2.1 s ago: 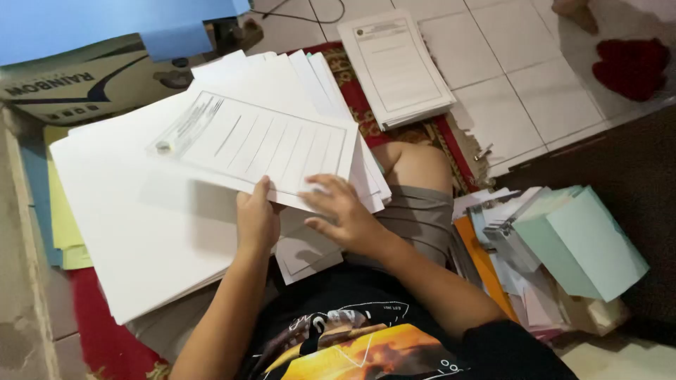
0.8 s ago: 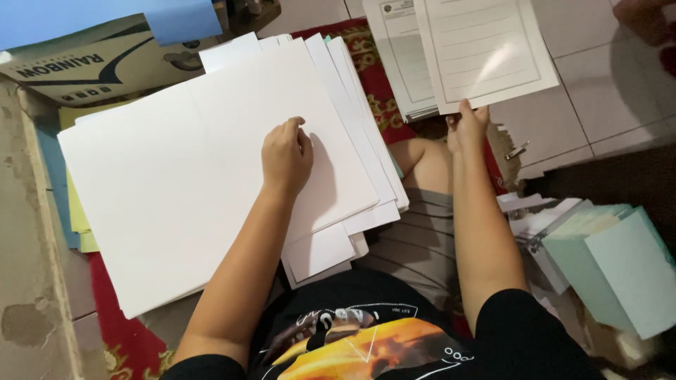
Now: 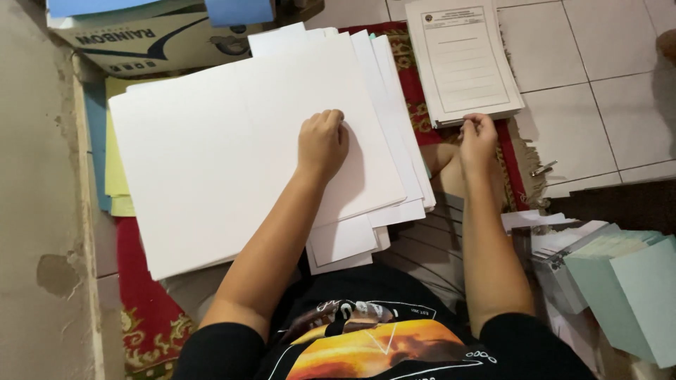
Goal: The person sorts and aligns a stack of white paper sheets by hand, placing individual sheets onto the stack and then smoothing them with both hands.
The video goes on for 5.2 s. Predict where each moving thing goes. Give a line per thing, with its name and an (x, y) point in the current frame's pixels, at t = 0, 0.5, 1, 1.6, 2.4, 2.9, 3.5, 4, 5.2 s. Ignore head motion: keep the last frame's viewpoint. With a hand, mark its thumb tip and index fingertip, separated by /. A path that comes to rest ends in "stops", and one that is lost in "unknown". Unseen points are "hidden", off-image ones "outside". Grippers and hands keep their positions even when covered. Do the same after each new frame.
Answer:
white printed paper folder: (254, 153) (254, 153) (274, 146) (309, 132) (275, 150) (266, 153) (271, 156) stops
left hand: (338, 129)/(340, 122) (339, 128)/(342, 121) (309, 164)/(312, 161) (244, 163)/(269, 149) (236, 202)/(200, 173) (313, 127)/(303, 100) (296, 106)/(289, 79) (293, 107)/(287, 82) (288, 105)/(282, 82)
right hand: (468, 123)/(466, 118) (387, 178)/(406, 157) (415, 162)/(416, 144) (328, 209)/(331, 169) (343, 174)/(343, 145) (324, 198)/(327, 160) (297, 99)/(293, 65) (313, 149)/(313, 114) (315, 153)/(319, 118)

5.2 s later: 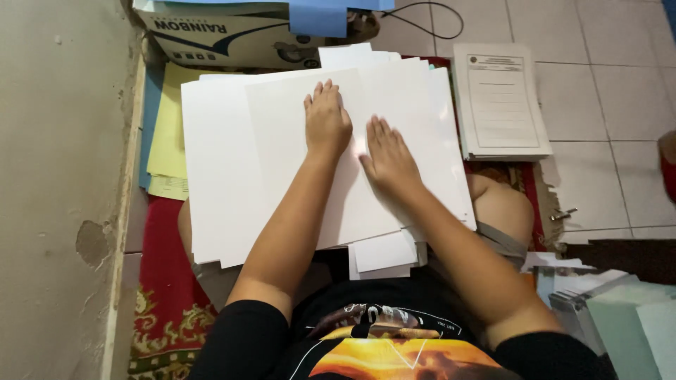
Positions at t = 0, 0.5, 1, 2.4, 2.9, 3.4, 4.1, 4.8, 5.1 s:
white printed paper folder: (306, 158) (313, 153) (312, 154) (325, 150) (323, 157) (319, 155) (321, 151) (316, 149) (313, 149)
left hand: (339, 109)/(337, 88) (368, 170)/(367, 141) (375, 85)/(364, 57) (371, 122)/(367, 96) (360, 98)/(360, 70) (351, 92)/(350, 65) (378, 155)/(375, 129) (373, 84)/(363, 57) (376, 149)/(370, 121)
right hand: (360, 157)/(368, 126) (372, 180)/(376, 149) (373, 177)/(380, 143) (381, 177)/(389, 145) (378, 192)/(383, 160) (351, 99)/(350, 64) (382, 185)/(382, 155) (377, 187)/(382, 152) (373, 184)/(379, 152)

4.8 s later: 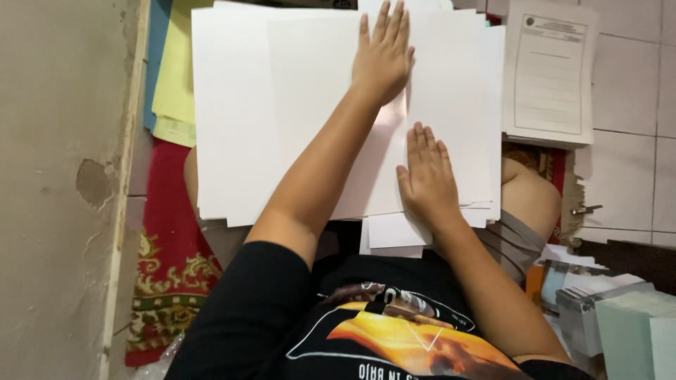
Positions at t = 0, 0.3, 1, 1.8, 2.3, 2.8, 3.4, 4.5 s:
white printed paper folder: (338, 116) (335, 115) (334, 118) (404, 79) (371, 101) (581, 86) (547, 70) (558, 76)
left hand: (412, 46)/(406, 11) (405, 125)/(403, 91) (381, 142)/(387, 108) (397, 165)/(412, 123) (376, 143)/(367, 140) (448, 85)/(455, 82) (428, 97)/(433, 94) (428, 102)/(440, 94)
right hand: (400, 167)/(411, 129) (395, 164)/(408, 128) (405, 191)/(419, 161) (450, 177)/(450, 170) (463, 202)/(460, 196) (552, 175)/(560, 170) (523, 116)/(531, 122) (475, 180)/(493, 169)

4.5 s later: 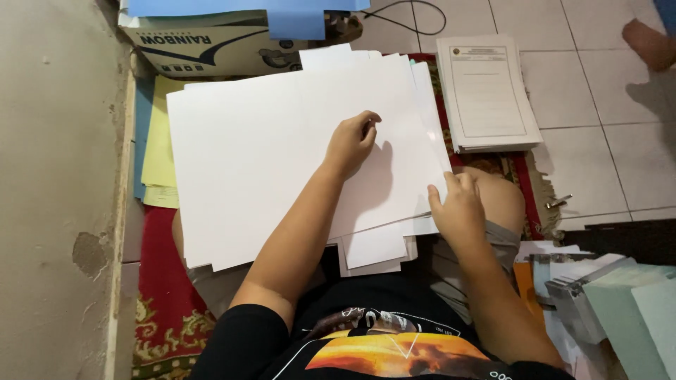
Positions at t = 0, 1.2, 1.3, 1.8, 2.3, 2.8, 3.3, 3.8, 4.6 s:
white printed paper folder: (301, 158) (299, 164) (302, 160) (352, 143) (310, 173) (301, 178) (304, 183) (301, 177) (310, 184)
left hand: (372, 130)/(379, 121) (375, 132)/(376, 132) (377, 131)/(378, 129) (303, 129)/(302, 131) (298, 169)/(285, 143) (339, 124)/(334, 99) (331, 112)/(321, 90) (346, 130)/(339, 104) (328, 120)/(323, 97)
right hand: (430, 188)/(445, 176) (357, 222)/(355, 218) (369, 229)/(366, 219) (444, 214)/(425, 178) (363, 228)/(362, 195) (357, 210)/(364, 173) (329, 109)/(329, 76) (358, 203)/(361, 170) (329, 102)/(333, 74)

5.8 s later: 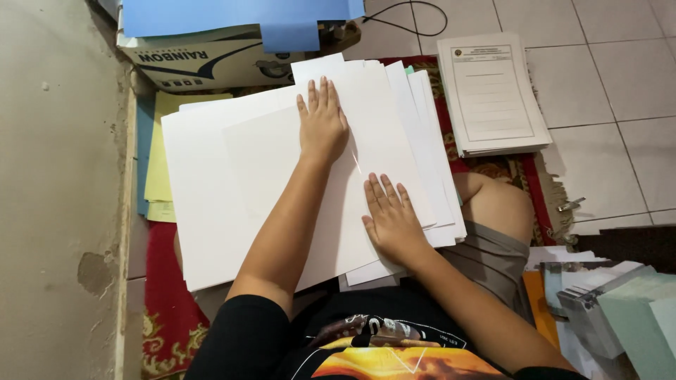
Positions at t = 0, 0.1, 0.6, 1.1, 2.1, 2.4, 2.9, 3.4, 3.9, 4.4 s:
left hand: (339, 112)/(332, 84) (331, 112)/(321, 84) (317, 105)/(311, 81) (315, 99)/(305, 79) (355, 171)/(351, 144) (331, 116)/(321, 91) (324, 111)/(310, 87) (328, 129)/(334, 110) (347, 150)/(338, 123) (324, 112)/(322, 95)
right hand: (363, 218)/(365, 184) (363, 218)/(366, 184) (338, 175)/(341, 141) (318, 110)/(321, 78) (368, 222)/(375, 188) (368, 226)/(371, 191) (319, 131)/(318, 96) (358, 223)/(359, 187) (359, 224)/(361, 190) (338, 152)/(337, 115)

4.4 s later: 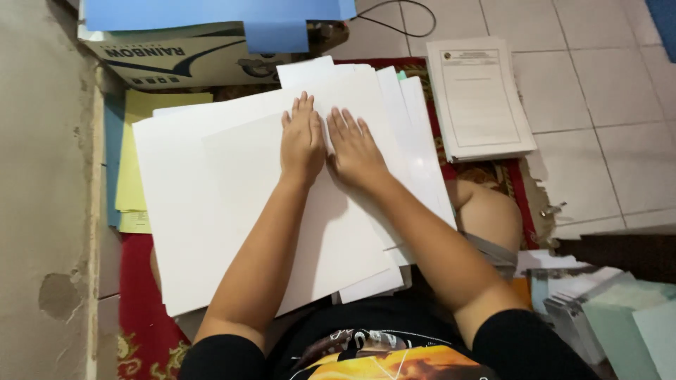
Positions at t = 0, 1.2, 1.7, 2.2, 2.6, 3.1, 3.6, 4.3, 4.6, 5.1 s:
white printed paper folder: (280, 211) (290, 211) (291, 212) (291, 206) (294, 212) (297, 216) (407, 149) (484, 98) (483, 98) (501, 102)
left hand: (315, 116)/(312, 97) (352, 184)/(341, 154) (332, 116)/(314, 90) (344, 176)/(331, 146) (326, 202)/(327, 175) (315, 202)/(317, 174) (342, 148)/(329, 117) (360, 159)/(356, 131) stops
right hand: (330, 157)/(328, 118) (359, 247)/(362, 210) (361, 248)/(365, 210) (356, 244)/(363, 208) (359, 234)/(372, 209) (356, 240)/(360, 227) (448, 211)/(444, 212) (455, 144)/(449, 122) (443, 134)/(449, 117) (458, 170)/(446, 181)

